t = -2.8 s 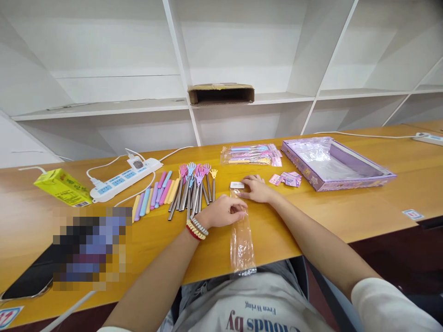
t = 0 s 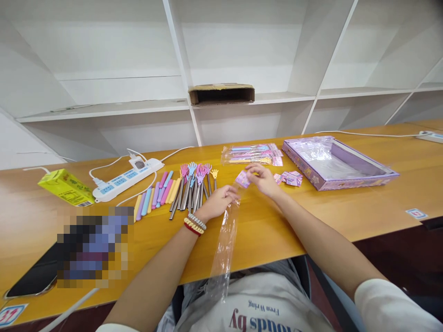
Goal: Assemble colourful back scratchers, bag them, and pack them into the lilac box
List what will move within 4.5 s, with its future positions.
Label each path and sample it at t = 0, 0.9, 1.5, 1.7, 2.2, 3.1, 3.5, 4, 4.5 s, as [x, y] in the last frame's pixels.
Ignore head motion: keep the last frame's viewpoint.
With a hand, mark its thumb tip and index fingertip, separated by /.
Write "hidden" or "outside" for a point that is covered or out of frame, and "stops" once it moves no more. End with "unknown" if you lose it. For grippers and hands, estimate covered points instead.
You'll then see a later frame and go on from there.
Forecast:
clear plastic bag: [224, 244] [224, 234] [235, 236] [231, 234] [227, 195] hidden hidden hidden hidden
pink label card: [243, 179] [286, 174] hidden hidden hidden hidden hidden hidden hidden
left hand: [234, 197]/[238, 194] [229, 189]/[227, 187] [233, 187]/[232, 186] [231, 183]/[230, 188] [204, 171]/[205, 177] [229, 189]/[229, 189] [231, 191]/[230, 191] [231, 197]/[230, 193] [225, 187]/[225, 185]
right hand: [248, 175]/[248, 178] [290, 168]/[294, 167] [236, 182]/[241, 191] [235, 185]/[238, 191] [232, 214]/[228, 180] unknown

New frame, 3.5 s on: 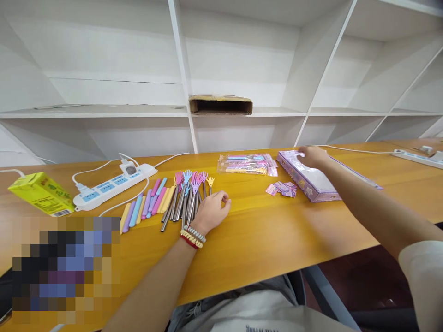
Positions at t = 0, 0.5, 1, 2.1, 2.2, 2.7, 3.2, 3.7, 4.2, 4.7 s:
clear plastic bag: hidden [243, 169] [249, 175] [197, 178] [195, 180] [202, 189] [195, 185] [204, 174] [222, 235] [227, 245]
pink label card: hidden hidden [285, 155] [164, 159] [157, 167] [161, 186] [160, 183] [179, 180] [214, 177] [230, 193]
yellow-clawed telescopic back scratcher: hidden hidden [257, 172] [190, 173] [188, 176] [193, 187] [209, 186] [228, 170] [255, 150] [240, 164]
yellow handle grip: hidden hidden [240, 182] [221, 190] [222, 190] [228, 191] [237, 192] [256, 174] [262, 174] [255, 187]
left hand: [229, 201]/[228, 202] [229, 208]/[227, 203] [223, 197]/[223, 195] [221, 188]/[216, 185] [222, 188]/[218, 185] [216, 184]/[215, 185] [206, 180]/[207, 183] [173, 179]/[177, 179] [221, 193]/[216, 184] [235, 213]/[235, 205]
right hand: [299, 159]/[299, 155] [255, 175]/[250, 171] [261, 169]/[255, 168] [237, 202]/[234, 202] [237, 201]/[234, 198] [239, 196]/[238, 195] [241, 198]/[239, 196] [262, 177]/[262, 179] [261, 174]/[259, 177] [252, 184]/[248, 186]

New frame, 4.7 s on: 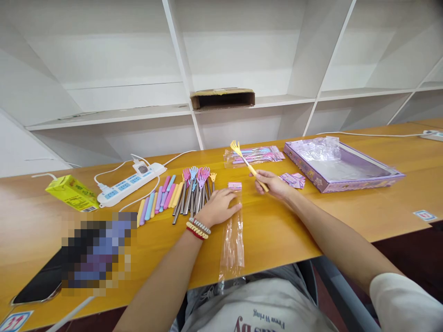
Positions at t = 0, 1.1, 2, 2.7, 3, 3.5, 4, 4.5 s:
yellow-clawed telescopic back scratcher: [242, 158] [244, 191] [251, 162] [244, 173] [245, 183] [251, 164] [254, 164] [243, 182]
yellow handle grip: [259, 180] [222, 215] [166, 178] hidden hidden hidden hidden [198, 197]
left hand: [240, 206]/[240, 198] [243, 195]/[245, 203] [186, 177]/[191, 173] [213, 184]/[215, 181] [227, 192]/[230, 185] [174, 176]/[174, 187] [163, 177]/[165, 186] [228, 183]/[221, 191]
right hand: [256, 177]/[253, 179] [251, 177]/[253, 183] [319, 139]/[318, 153] [264, 164]/[264, 173] [247, 179]/[247, 187] [326, 138]/[326, 152] [335, 138]/[335, 148] [245, 177]/[248, 187]

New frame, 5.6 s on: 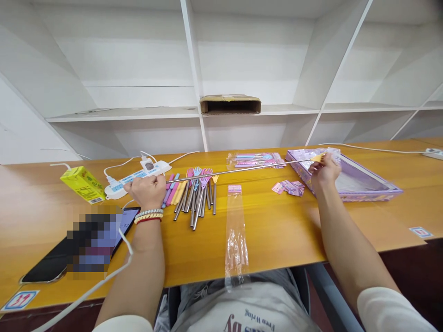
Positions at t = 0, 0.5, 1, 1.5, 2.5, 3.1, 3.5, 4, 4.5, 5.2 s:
yellow-clawed telescopic back scratcher: [246, 169] [245, 170] [248, 174] [254, 181] [267, 184] [279, 187] [284, 187] [265, 181] [265, 182] [272, 180]
yellow handle grip: hidden hidden hidden hidden [247, 197] [250, 209] [248, 202] [247, 197] [246, 198] [241, 199]
left hand: [157, 177]/[159, 182] [171, 176]/[168, 185] [172, 176]/[168, 184] [230, 185]/[218, 194] [251, 202]/[244, 200] [262, 228]/[245, 220] [259, 210]/[249, 213] [257, 206]/[251, 199] [258, 205]/[249, 201] [259, 204]/[238, 210]
right hand: [326, 154]/[323, 158] [343, 161]/[322, 155] [325, 161]/[321, 157] [273, 170]/[263, 169] [259, 179]/[268, 188] [262, 191]/[279, 192] [263, 188]/[281, 191] [252, 175]/[265, 183] [250, 176]/[264, 184] [281, 162]/[286, 172]

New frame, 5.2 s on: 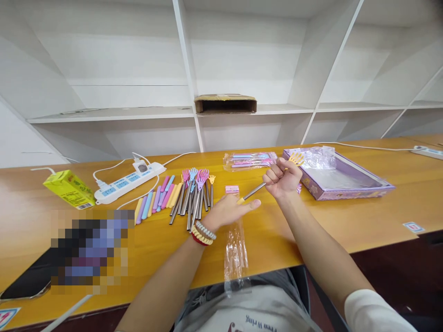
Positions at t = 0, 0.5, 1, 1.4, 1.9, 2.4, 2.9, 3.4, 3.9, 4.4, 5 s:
clear plastic bag: [235, 240] [235, 240] [235, 240] [235, 240] [235, 240] [235, 240] [235, 240] [236, 239] [244, 233] [244, 228] [244, 228]
yellow-clawed telescopic back scratcher: [271, 180] [281, 176] [263, 183] [259, 179] [247, 174] [243, 179] [243, 180] [242, 185] [238, 184] [216, 182] [192, 185]
yellow handle grip: [240, 201] [226, 192] [240, 203] [237, 200] [232, 194] [181, 179] [175, 189] [172, 195] stops
left hand: [258, 205]/[237, 212] [242, 196]/[233, 205] [238, 203]/[242, 203] [237, 201]/[240, 199] [236, 194]/[235, 193] [185, 182]/[182, 180] [177, 186]/[173, 187] [239, 214]/[238, 210] [239, 198]/[239, 194] [218, 189]/[215, 195] [197, 187]/[190, 190]
right hand: [279, 161]/[284, 172] [315, 153]/[299, 169] [290, 162]/[272, 183] [283, 164]/[261, 177] [245, 177]/[242, 179] [242, 180]/[239, 183] [241, 182]/[240, 186] [240, 185]/[242, 189] [235, 188]/[237, 190] [232, 191]/[233, 197] [231, 196]/[232, 201]

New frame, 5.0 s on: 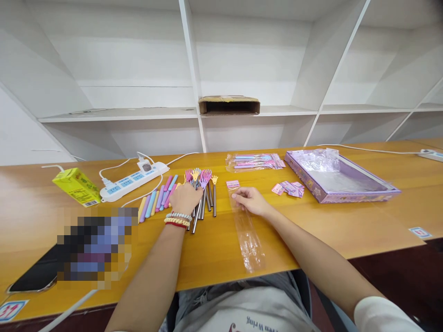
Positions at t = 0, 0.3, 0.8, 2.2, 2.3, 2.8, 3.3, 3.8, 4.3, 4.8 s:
clear plastic bag: [246, 229] [247, 229] [249, 232] [218, 249] [217, 249] [216, 253] [216, 251] [218, 248] [220, 246] [229, 244]
pink label card: [233, 184] [232, 185] [231, 187] [241, 198] [240, 198] [237, 198] [258, 173] [280, 175] hidden hidden
left hand: [199, 187]/[192, 190] [208, 186]/[204, 184] [234, 206]/[236, 202] [238, 199]/[238, 192] [237, 200]/[240, 190] [237, 200]/[240, 188] [235, 199]/[237, 186] [233, 197]/[235, 189] [236, 197]/[237, 195] [232, 190]/[227, 182]
right hand: [233, 196]/[234, 201] [234, 204]/[234, 199] [239, 208]/[239, 210] [244, 186]/[244, 182] [245, 181]/[244, 183] [242, 193]/[240, 192] [261, 172]/[261, 176] [286, 172]/[283, 172] [245, 189]/[243, 190] [238, 190]/[239, 189]

